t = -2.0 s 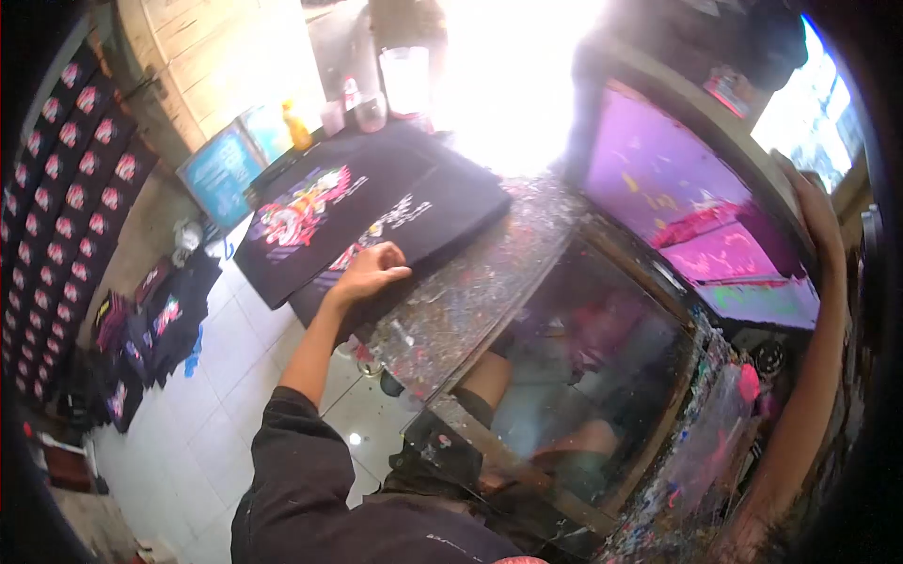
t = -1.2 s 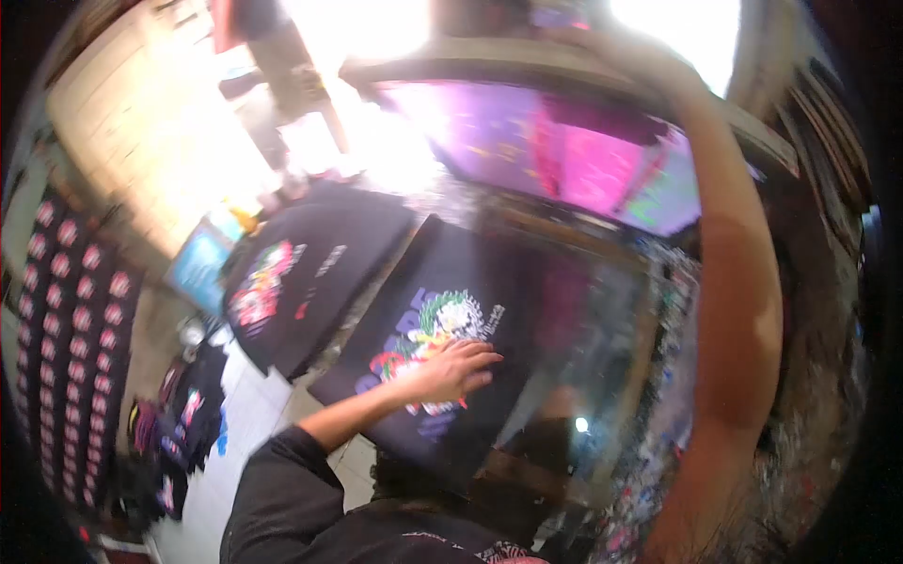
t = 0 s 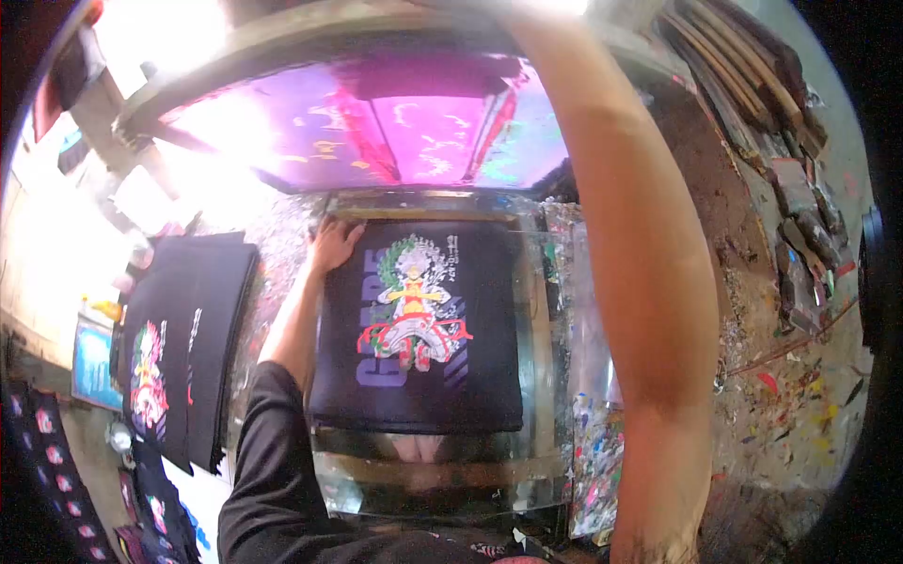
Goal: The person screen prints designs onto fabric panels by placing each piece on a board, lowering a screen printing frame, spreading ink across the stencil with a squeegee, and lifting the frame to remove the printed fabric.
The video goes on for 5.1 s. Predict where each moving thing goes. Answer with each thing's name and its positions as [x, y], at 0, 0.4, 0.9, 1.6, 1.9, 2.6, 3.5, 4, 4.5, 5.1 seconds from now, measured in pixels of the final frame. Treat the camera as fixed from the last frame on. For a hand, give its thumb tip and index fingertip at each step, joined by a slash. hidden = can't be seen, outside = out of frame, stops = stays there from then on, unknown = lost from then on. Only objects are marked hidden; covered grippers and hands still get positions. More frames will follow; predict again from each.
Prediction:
wooden screen printing frame: [395, 120] [374, 157] [340, 152] [383, 140] [378, 138] [362, 143] hidden hidden [372, 130] [368, 128]
clear plastic sheet with pink print: [595, 321] [595, 321] [595, 321] [466, 320] [466, 317] [467, 314] hidden hidden hidden [468, 305]
black printed fabric panel: [419, 321] [422, 312] [413, 316] [412, 338] [412, 346] [405, 340] hidden hidden hidden [404, 342]
left hand: [361, 224]/[349, 226] [321, 228]/[314, 216] [340, 212]/[334, 206] [433, 387]/[425, 345] [436, 401]/[432, 356] [426, 401]/[420, 355] unknown
right hand: [331, 7]/outside [302, 66]/[363, 44] [358, 21]/[429, 26] [340, 25]/[358, 21] [339, 31]/[358, 16] [343, 18]/[400, 15] unknown

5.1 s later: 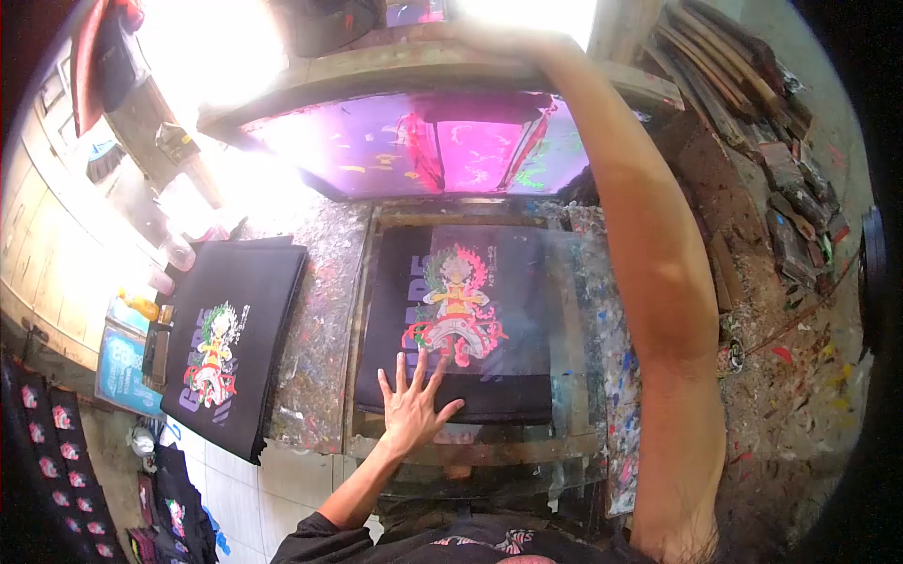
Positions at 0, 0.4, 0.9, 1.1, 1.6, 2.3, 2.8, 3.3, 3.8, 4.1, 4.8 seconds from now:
wooden screen printing frame: [426, 134] [448, 150] [443, 328] [440, 317] [433, 307] [431, 323] [425, 317] [437, 309] [437, 314] [446, 317] [418, 162]
small squeegee: hidden hidden [470, 366] [454, 380] [462, 256] [462, 358] [453, 313] [460, 220] [463, 366] [471, 374] hidden
clear plastic sheet with pink print: [501, 303] [565, 289] [626, 289] stops
black printed fabric panel: [454, 319] [455, 329] hidden hidden hidden hidden hidden hidden hidden hidden [428, 327]
left hand: [461, 403]/[442, 356] [536, 293]/[524, 269] [398, 425]/[379, 402] [407, 425]/[384, 404] [404, 424]/[382, 402] [402, 423]/[381, 400] [399, 424]/[380, 400] [400, 424]/[384, 400] [399, 422]/[383, 401] [390, 415]/[367, 393] [368, 404]/[371, 389]
right hand: [411, 36]/[431, 37] [414, 69]/[417, 52] [448, 376]/[469, 361] [440, 375]/[462, 366] [454, 248]/[462, 239] [446, 362]/[480, 353] [439, 310]/[458, 299] [451, 228]/[462, 216] [452, 366]/[473, 358] [451, 384]/[478, 367] [422, 57]/[454, 55]

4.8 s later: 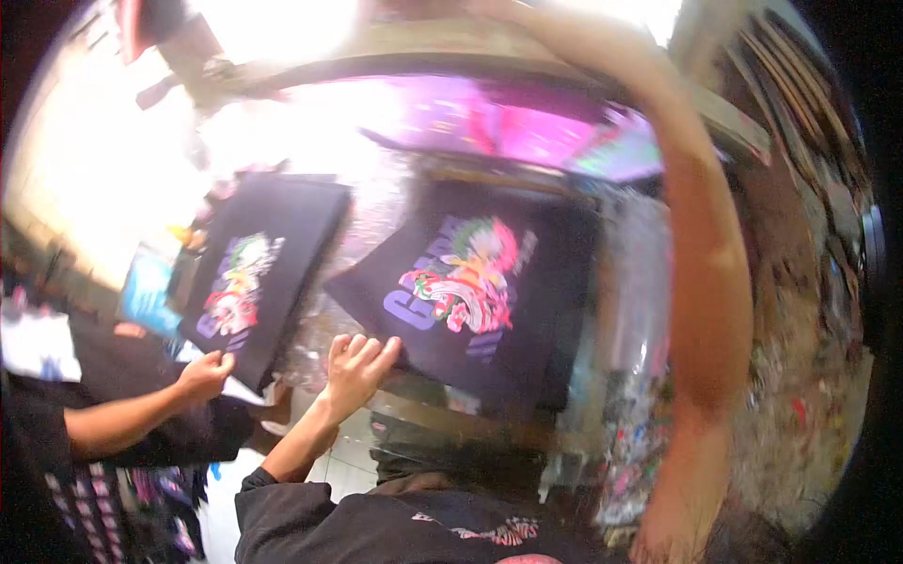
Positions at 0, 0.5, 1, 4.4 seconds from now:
wooden screen printing frame: [473, 113] [474, 97] [478, 105] [494, 90]
clear plastic sheet with pink print: [635, 289] [635, 289] [665, 299] [546, 281]
black printed fabric panel: [459, 289] [249, 282] [218, 279] hidden
left hand: [382, 357]/[388, 342] [163, 318]/[140, 294] [638, 409]/[658, 381] [554, 348]/[543, 309]
right hand: [487, 2]/[524, 8] [485, 1]/outside [481, 4]/[518, 2] outside

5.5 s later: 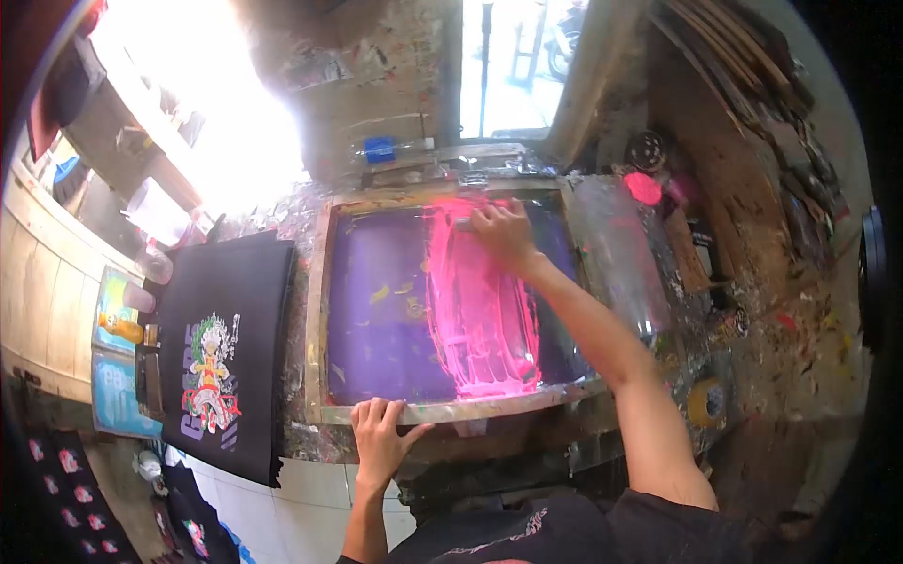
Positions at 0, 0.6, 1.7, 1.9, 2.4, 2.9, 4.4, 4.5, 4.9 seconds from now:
wooden screen printing frame: [454, 300] [457, 298] [456, 139] [445, 131] [429, 121] [467, 119] hidden hidden [524, 183]
small squeegee: [477, 226] [480, 280] hidden hidden hidden hidden hidden hidden hidden
clear plastic sheet with pink print: [621, 257] [621, 257] [621, 257] [621, 257] [621, 257] [534, 287] hidden hidden hidden
black printed fabric panel: hidden hidden [473, 329] [383, 391] [190, 474] [271, 427] hidden hidden hidden
black printed fabric panel: hidden hidden hidden hidden [443, 331] [466, 304] hidden hidden [479, 313]
left hand: [428, 425]/[401, 405] [427, 424]/[404, 402] [408, 407]/[407, 394] [313, 427]/[298, 411] [152, 462]/[118, 452] [492, 378]/[485, 349] unknown
right hand: [474, 229]/[475, 223] [468, 288]/[492, 273] [468, 30]/[488, 27] outside/[512, 2] outside/[512, 2] outside unknown

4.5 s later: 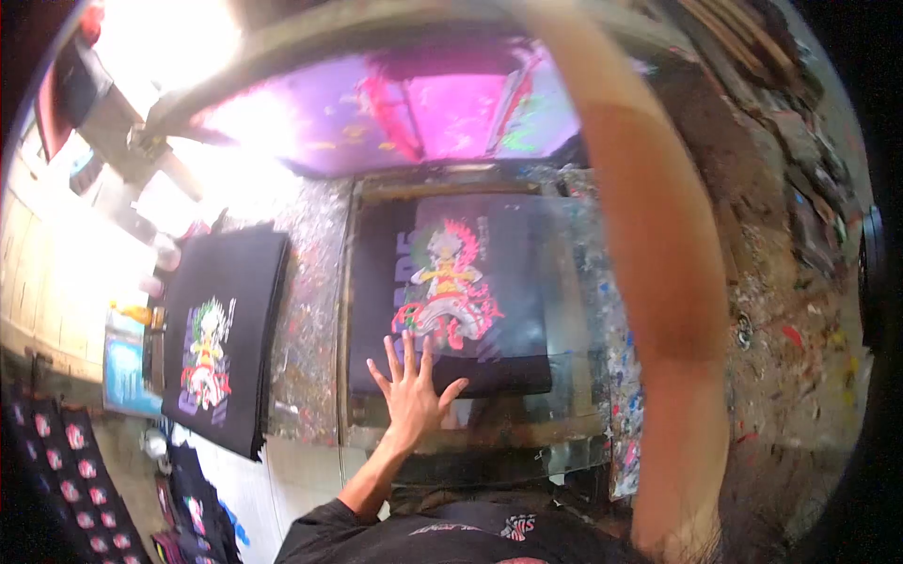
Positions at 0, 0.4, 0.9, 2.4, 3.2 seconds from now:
wooden screen printing frame: hidden [439, 176] [428, 298] [339, 274] [397, 113]
small squeegee: hidden hidden [447, 383] [412, 199] hidden
black printed fabric panel: hidden [450, 307] [450, 307] [450, 307] [411, 310]

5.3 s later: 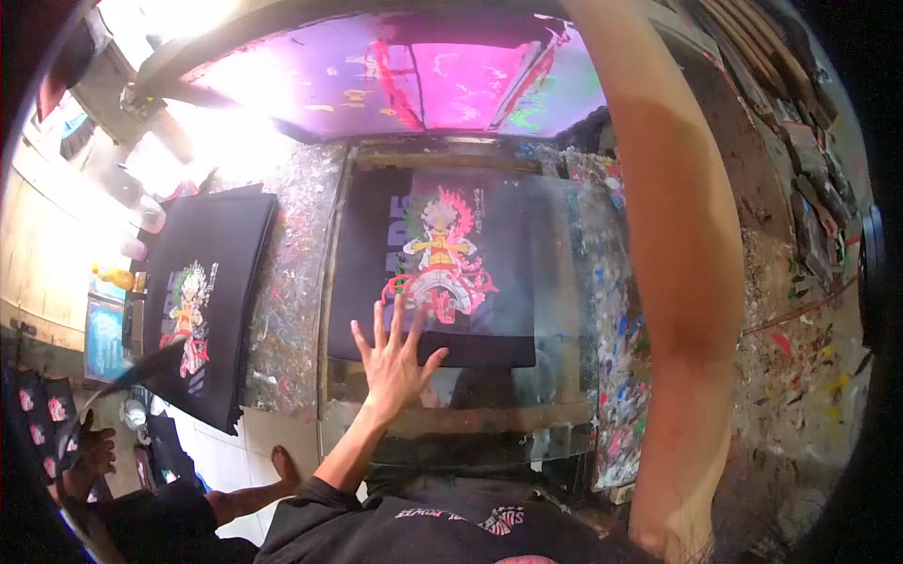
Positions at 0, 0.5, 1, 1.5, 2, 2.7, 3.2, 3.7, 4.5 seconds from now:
wooden screen printing frame: hidden hidden [404, 60] [419, 256] [413, 268] [398, 256] [360, 265] [361, 265] [400, 260]
small squeegee: hidden hidden hidden [421, 292] [437, 259] [477, 168] [470, 177] [434, 169] [444, 202]
clear plastic sheet with pink print: hidden hidden [489, 253] [613, 233] stops
black printed fabric panel: hidden hidden [433, 261] [413, 394] hidden hidden hidden hidden hidden

